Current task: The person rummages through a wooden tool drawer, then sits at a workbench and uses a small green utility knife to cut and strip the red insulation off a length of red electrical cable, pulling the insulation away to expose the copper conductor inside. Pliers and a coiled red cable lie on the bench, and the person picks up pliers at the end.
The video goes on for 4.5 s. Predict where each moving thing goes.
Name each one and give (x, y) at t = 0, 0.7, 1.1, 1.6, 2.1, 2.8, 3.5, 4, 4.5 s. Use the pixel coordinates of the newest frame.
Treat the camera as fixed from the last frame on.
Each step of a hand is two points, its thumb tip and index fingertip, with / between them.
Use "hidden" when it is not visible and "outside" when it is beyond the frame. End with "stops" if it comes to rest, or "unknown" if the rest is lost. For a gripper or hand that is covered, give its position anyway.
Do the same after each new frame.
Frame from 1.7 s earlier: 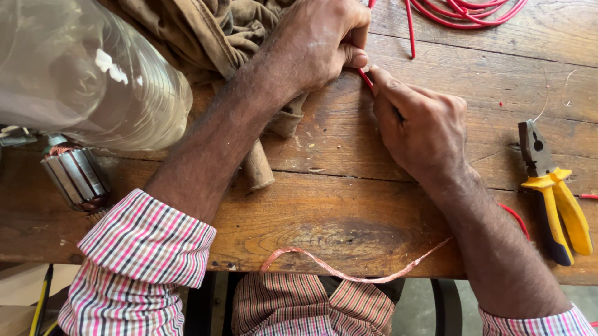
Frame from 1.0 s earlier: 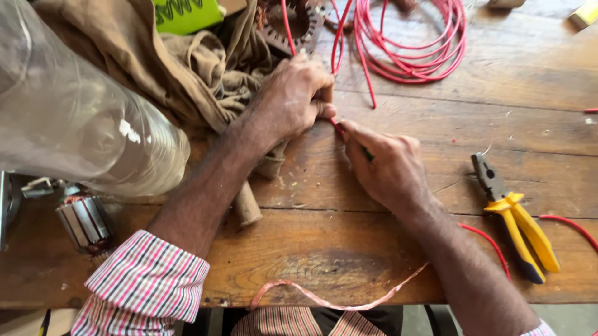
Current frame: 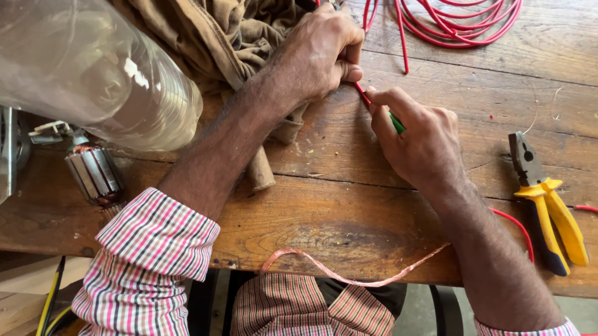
small green utility knife: (395, 122) (397, 129) (401, 133) (404, 139) (406, 141) (410, 149) hidden hidden (434, 169)
red electrical cable with exposed copper: (362, 92) (365, 94) (367, 94) (368, 96) (368, 96) (370, 99) (370, 104) (372, 106) (376, 110)
right hand: (375, 112)/(375, 105) (380, 112)/(377, 101) (386, 117)/(382, 108) (388, 122)/(386, 114) (388, 125)/(386, 118) (393, 134)/(391, 125) (402, 143)/(394, 121) (407, 147)/(399, 125) (415, 153)/(408, 139)

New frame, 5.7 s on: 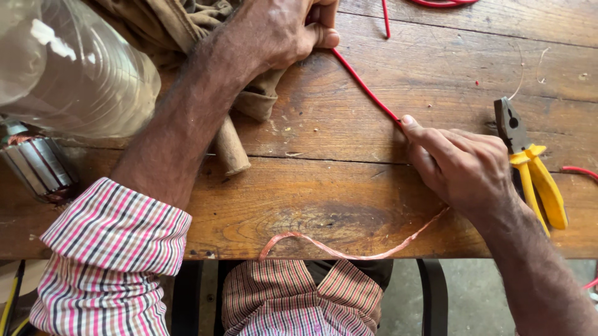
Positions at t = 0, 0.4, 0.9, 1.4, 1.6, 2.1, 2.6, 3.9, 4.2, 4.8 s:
small green utility knife: hidden (438, 147) (435, 145) (425, 143) (420, 146) (414, 143) (385, 122) (408, 140) (410, 141) (462, 161)
red electrical cable with exposed copper: (362, 86) (366, 94) (380, 121) (377, 115) (374, 119) (370, 114) (370, 113) (377, 120) (379, 121) (386, 129)
left hand: (338, 41)/(323, 34) (334, 40)/(323, 34) (364, 99)/(349, 82) (366, 98)/(336, 77) (366, 106)/(323, 84) (363, 97)/(315, 77) (361, 94)/(315, 78) (359, 98)/(313, 78) (357, 98)/(312, 76) (353, 98)/(310, 75)
right hand: (414, 140)/(407, 118) (416, 133)/(415, 114) (415, 130)/(422, 121) (400, 127)/(407, 118) (396, 130)/(402, 119) (391, 130)/(393, 117) (393, 137)/(392, 117) (417, 161)/(419, 137) (420, 160)/(421, 139) (439, 145)/(452, 127)

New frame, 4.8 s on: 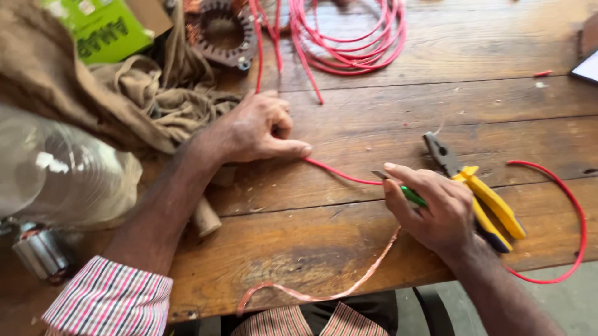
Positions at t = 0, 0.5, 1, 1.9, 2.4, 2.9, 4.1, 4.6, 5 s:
small green utility knife: (407, 192) (387, 209) (387, 209) (387, 209) (387, 209) (389, 210) (375, 159) (361, 143) (368, 136)
left hand: (306, 155)/(268, 142) (299, 162)/(266, 151) (301, 161)/(268, 150) (301, 162)/(269, 150) (303, 158)/(269, 144) (309, 157)/(274, 144) (309, 170)/(271, 147) (304, 152)/(263, 134) (306, 152)/(287, 135)
right hand: (383, 182)/(386, 166) (568, 118)/(574, 102) outside outside (492, 123)/(489, 111) (390, 225)/(395, 208) (353, 151)/(353, 140) (366, 149)/(361, 145) (377, 141)/(370, 135)

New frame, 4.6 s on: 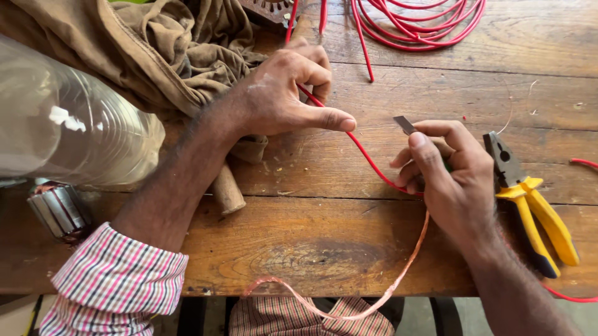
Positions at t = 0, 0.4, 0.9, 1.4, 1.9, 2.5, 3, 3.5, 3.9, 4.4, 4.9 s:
small green utility knife: (411, 133) (421, 126) (397, 166) (385, 167) (386, 171) hidden hidden hidden hidden (383, 162) (387, 162)
red electrical cable with exposed copper: (370, 161) (371, 166) (360, 149) (357, 145) (358, 146) (358, 144) (362, 145) (365, 147) (366, 149) stops
left hand: (346, 135)/(300, 108) (345, 134)/(326, 112) (349, 135)/(330, 118) (350, 134)/(330, 114) stops
right hand: (417, 140)/(410, 134) (431, 133)/(422, 125) (380, 161)/(380, 145) (377, 162)/(373, 147) (377, 163)/(371, 147) (376, 172)/(363, 149) (387, 177)/(373, 152) (396, 182)/(382, 156) (398, 178)/(386, 158) (398, 178)/(389, 161) (402, 179)/(395, 163)

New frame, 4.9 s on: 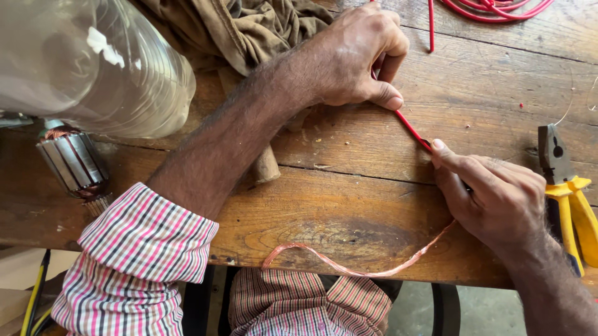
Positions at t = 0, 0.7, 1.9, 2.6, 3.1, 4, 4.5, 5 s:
small green utility knife: (427, 144) (435, 150) (486, 180) (447, 177) (444, 182) (459, 193) (468, 200) (440, 177)
red electrical cable with exposed copper: (411, 130) (412, 131) (427, 144) (409, 145) (408, 144) (410, 149) (414, 154) (415, 156)
left hand: (399, 110)/(372, 80) (400, 109)/(373, 81) (416, 115)/(410, 110) (410, 124)/(398, 105) stops
right hand: (440, 164)/(437, 146) (447, 170)/(443, 150) (468, 163)/(476, 153) (425, 157)/(431, 143) (426, 164)/(426, 148) (436, 179)/(433, 162) (440, 185)/(443, 170) (449, 192)/(449, 175)

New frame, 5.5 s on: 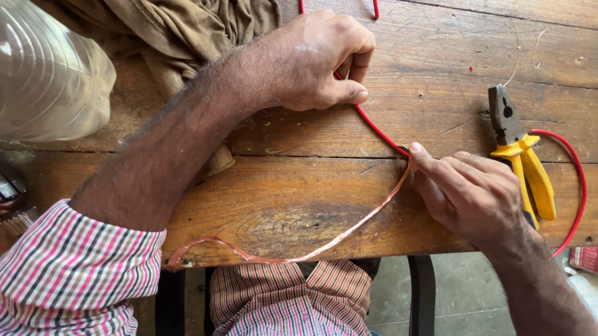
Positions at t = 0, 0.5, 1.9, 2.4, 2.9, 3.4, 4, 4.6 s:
small green utility knife: (406, 150) hidden hidden hidden hidden hidden (458, 181) hidden
left hand: (360, 99)/(348, 79) (360, 99)/(347, 80) (360, 97)/(346, 80) (359, 96)/(347, 78) (360, 98)/(346, 80) (360, 99)/(347, 81) (362, 96)/(348, 78) (354, 111)/(322, 91)
right hand: (420, 170)/(414, 144) (427, 175)/(421, 152) (418, 164)/(419, 145) (417, 162)/(417, 145) (425, 164)/(421, 141) (432, 165)/(425, 142) (434, 164)/(436, 155) (417, 148)/(417, 136)

